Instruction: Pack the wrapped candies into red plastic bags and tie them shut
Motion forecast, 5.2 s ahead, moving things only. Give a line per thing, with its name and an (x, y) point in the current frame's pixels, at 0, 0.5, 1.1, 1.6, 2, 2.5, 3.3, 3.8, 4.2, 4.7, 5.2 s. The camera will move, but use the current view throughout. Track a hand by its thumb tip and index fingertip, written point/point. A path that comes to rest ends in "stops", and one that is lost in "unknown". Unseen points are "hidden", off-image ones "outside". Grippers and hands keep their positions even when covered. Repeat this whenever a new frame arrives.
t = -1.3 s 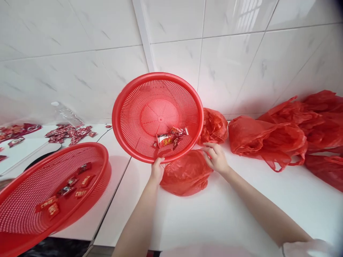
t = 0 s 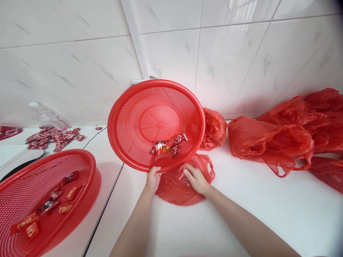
red plastic colander basket: (156, 126) (153, 128) (161, 128) (158, 129) (159, 132) (177, 131) (143, 124) (172, 116) (152, 119) (138, 120) (140, 119)
dark red wrapped candy: hidden hidden (176, 149) (183, 174) hidden hidden hidden hidden hidden hidden hidden
red and white wrapped candies: hidden hidden hidden (174, 143) (174, 143) (187, 155) (183, 173) (183, 180) (182, 187) stops
red and gold candy packet: hidden hidden hidden (160, 150) (160, 150) (160, 150) (160, 150) (176, 165) (187, 163) (187, 163) (186, 178)
left hand: (160, 167)/(163, 163) (158, 168)/(160, 162) (162, 170)/(162, 163) (160, 168)/(161, 163) (158, 170)/(157, 166) (166, 170)/(164, 171) (154, 166)/(152, 161) (165, 170)/(162, 168) (157, 167)/(153, 162) (151, 165)/(151, 158) (152, 166)/(152, 161)
right hand: (183, 171)/(180, 173) (181, 175)/(180, 169) (179, 154)/(173, 149) (182, 170)/(181, 165) (186, 172)/(186, 162) (187, 156)/(185, 150) (183, 169)/(181, 171) (178, 181)/(177, 162) (195, 161)/(191, 159) (187, 166)/(187, 163) (185, 169)/(182, 172)

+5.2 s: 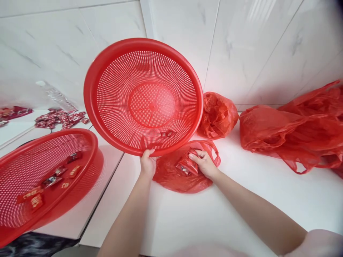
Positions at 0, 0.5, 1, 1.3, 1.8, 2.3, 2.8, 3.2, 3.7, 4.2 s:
red plastic colander basket: (144, 98) (155, 101) (166, 103) (171, 103) (153, 102) (141, 100) (179, 72) (222, 31) (153, 64) hidden
red plastic colander basket: (46, 184) (46, 184) (46, 184) (46, 184) (46, 184) (46, 184) (46, 184) (41, 182) (128, 135) (150, 122)
small red wrapped candy: (168, 134) (168, 134) (179, 146) (189, 151) (210, 174) stops
left hand: (154, 149)/(155, 145) (160, 151)/(158, 148) (160, 151)/(160, 147) (162, 152)/(160, 146) (156, 150)/(156, 146) (152, 148)/(152, 143) (120, 148)/(107, 146) (118, 149)/(107, 147) (142, 147)/(147, 150) (150, 145)/(156, 145)
right hand: (189, 155)/(186, 158) (193, 144)/(188, 137) (175, 148)/(171, 148) (181, 145)/(178, 137) (195, 144)/(195, 143) (192, 148)/(193, 151) (228, 104)/(217, 109) (259, 92)/(247, 95) (221, 126)/(215, 125) (119, 234)/(124, 228)

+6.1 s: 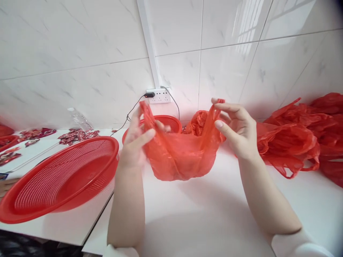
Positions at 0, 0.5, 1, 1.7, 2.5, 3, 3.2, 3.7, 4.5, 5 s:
red plastic bag: (181, 153) (183, 164) (182, 161) (185, 165) (182, 157) (194, 163) (194, 164) (221, 172) hidden hidden
large crumpled red plastic bag: (284, 146) (284, 146) (284, 146) (284, 146) (284, 146) (284, 146) (284, 146) (284, 146) (275, 143) (251, 129)
left hand: (156, 130)/(153, 106) (188, 134)/(187, 146) (181, 129)/(191, 131) (179, 148)/(182, 157) (174, 138)/(178, 147) (172, 148)/(165, 160) (173, 151)/(167, 157) (163, 145)/(165, 140) (169, 150)/(168, 146) (170, 150)/(170, 147)
right hand: (216, 124)/(215, 108) (196, 142)/(185, 132) (218, 126)/(215, 123) (190, 141)/(182, 133) (219, 115)/(216, 137) (223, 120)/(231, 135) (212, 131)/(216, 138) (227, 164)/(219, 164) (233, 132)/(240, 131) (237, 127)/(243, 122)

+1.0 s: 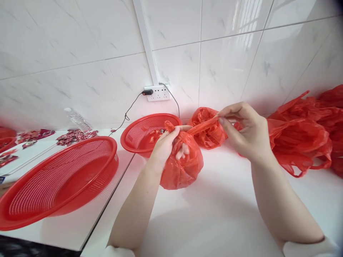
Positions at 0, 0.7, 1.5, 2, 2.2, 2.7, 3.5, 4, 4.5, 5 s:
red plastic bag: (182, 163) (185, 167) (182, 158) (195, 164) (196, 165) (225, 172) hidden hidden hidden hidden
red bag stuffed with plastic bags: (208, 127) (208, 127) (208, 127) (208, 127) (208, 127) (208, 127) (208, 127) (208, 127) (205, 124) (206, 138)
large crumpled red plastic bag: (292, 145) (292, 145) (292, 145) (292, 145) (292, 145) (292, 145) (284, 140) (256, 125) stops
left hand: (181, 127)/(191, 129) (179, 148)/(182, 157) (173, 137)/(178, 146) (172, 148)/(165, 161) (172, 151)/(167, 157) (162, 144)/(164, 139) (168, 149)/(168, 145) (170, 150)/(170, 146) (172, 151)/(174, 149) (186, 149)/(186, 141)
right hand: (221, 122)/(219, 119) (190, 140)/(182, 131) (222, 111)/(219, 135) (227, 116)/(235, 132) (215, 128)/(219, 135) (230, 163)/(222, 164) (237, 128)/(244, 128) (240, 123)/(246, 118) (200, 136)/(199, 136) (217, 124)/(212, 108)

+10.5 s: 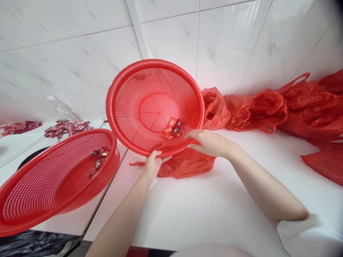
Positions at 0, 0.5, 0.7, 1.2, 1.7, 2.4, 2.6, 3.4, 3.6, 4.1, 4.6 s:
red plastic colander basket: (155, 109) (166, 108) (166, 112) (161, 111) (150, 105) (161, 111) (164, 109) (159, 109) (160, 109) (171, 108) (176, 106)
dark red wrapped candy: hidden hidden (184, 139) (181, 139) (190, 163) stops
left hand: (162, 151)/(163, 150) (168, 155)/(172, 149) (167, 155)/(171, 151) (163, 153)/(167, 150) (160, 152)/(163, 148) (161, 153)/(165, 148) (161, 153)/(165, 147) (160, 151)/(164, 148) (160, 152)/(164, 148) (167, 154)/(170, 147) (168, 155)/(171, 146)
right hand: (191, 145)/(185, 143) (182, 150)/(175, 136) (184, 143)/(177, 140) (181, 141)/(182, 142) (184, 135)/(187, 141) (178, 153)/(174, 149) (178, 144)/(181, 147) (184, 139)/(184, 142) (185, 140)/(180, 131) (180, 145)/(175, 137) (182, 151)/(179, 133)

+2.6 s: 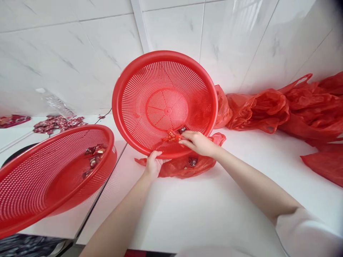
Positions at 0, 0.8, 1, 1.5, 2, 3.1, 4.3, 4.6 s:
red plastic colander basket: (165, 105) (160, 105) (161, 105) (173, 104) (179, 103) (173, 95) (174, 97) (191, 98)
orange-red wrapped candy: hidden hidden hidden (175, 136) (178, 138) (190, 124) (187, 152) hidden
left hand: (162, 151)/(165, 145) (160, 150)/(164, 147) (160, 150)/(164, 147) (167, 152)/(170, 146) (169, 154)/(172, 144) (168, 153)/(169, 143) (164, 152)/(164, 146) (170, 155)/(170, 145)
right hand: (180, 142)/(183, 145) (188, 137)/(186, 140) (188, 138)/(182, 128) (183, 143)/(177, 135) (183, 149)/(180, 131) (189, 128)/(187, 127) (187, 145)/(192, 148) (180, 150)/(174, 141)

